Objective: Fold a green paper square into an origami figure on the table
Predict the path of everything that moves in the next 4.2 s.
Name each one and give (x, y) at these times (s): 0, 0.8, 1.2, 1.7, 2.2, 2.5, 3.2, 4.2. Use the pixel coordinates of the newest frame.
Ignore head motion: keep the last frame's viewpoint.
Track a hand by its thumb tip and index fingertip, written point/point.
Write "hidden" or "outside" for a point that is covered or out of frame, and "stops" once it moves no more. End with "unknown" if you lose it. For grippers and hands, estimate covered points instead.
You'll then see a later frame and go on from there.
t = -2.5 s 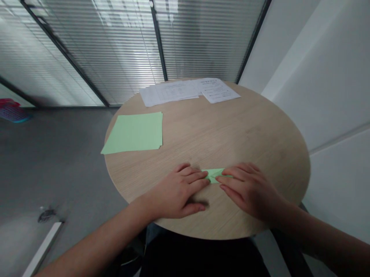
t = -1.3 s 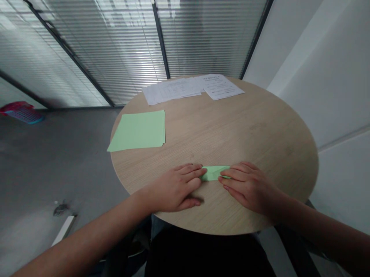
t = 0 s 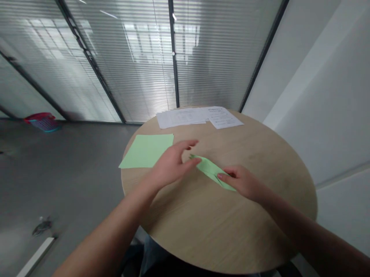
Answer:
folded green origami paper: (213, 172) (213, 155) (218, 155) (216, 158) (219, 159) (219, 158) (215, 153) (216, 152)
left hand: (198, 158)/(198, 147) (214, 155)/(212, 162) (213, 155)/(214, 158) (213, 156)/(212, 160) (217, 156)/(214, 160) (218, 156)/(215, 160) (216, 155)/(211, 160) (218, 155)/(212, 160)
right hand: (216, 176)/(221, 187) (216, 156)/(215, 157) (220, 154)/(219, 157) (216, 158)/(213, 160) (218, 158)/(213, 162) (218, 156)/(216, 157) (220, 156)/(219, 150) (222, 157)/(219, 149)

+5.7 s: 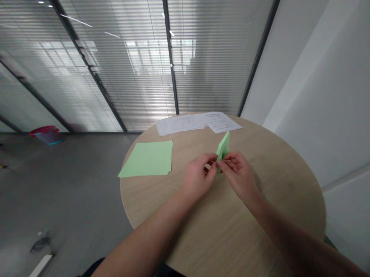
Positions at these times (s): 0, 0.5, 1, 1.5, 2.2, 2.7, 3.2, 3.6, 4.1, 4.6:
folded green origami paper: (222, 152) (223, 152) (219, 160) (215, 159) (216, 159) (215, 162) (214, 164) (215, 166) (216, 166) (219, 163)
left hand: (215, 165)/(220, 160) (216, 164)/(221, 159) (216, 162)/(215, 163) (217, 159)/(213, 161) (217, 159)/(212, 161) (217, 161)/(213, 154) (215, 162)/(214, 166) (216, 162)/(215, 167) (215, 161)/(213, 165) (212, 162)/(214, 162)
right hand: (218, 162)/(224, 161) (219, 161)/(222, 163) (219, 164)/(221, 160) (215, 166)/(218, 166) (219, 162)/(220, 162) (214, 162)/(214, 162) (214, 164)/(213, 166) (214, 164)/(217, 168) (215, 163)/(217, 167) (218, 159)/(219, 165)

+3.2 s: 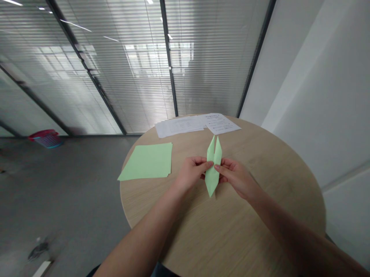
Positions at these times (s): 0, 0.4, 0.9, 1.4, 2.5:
right hand: (213, 166)/(213, 168) (213, 165)/(217, 169) (214, 165)/(216, 169) (217, 161)/(219, 166) (218, 165)/(213, 160)

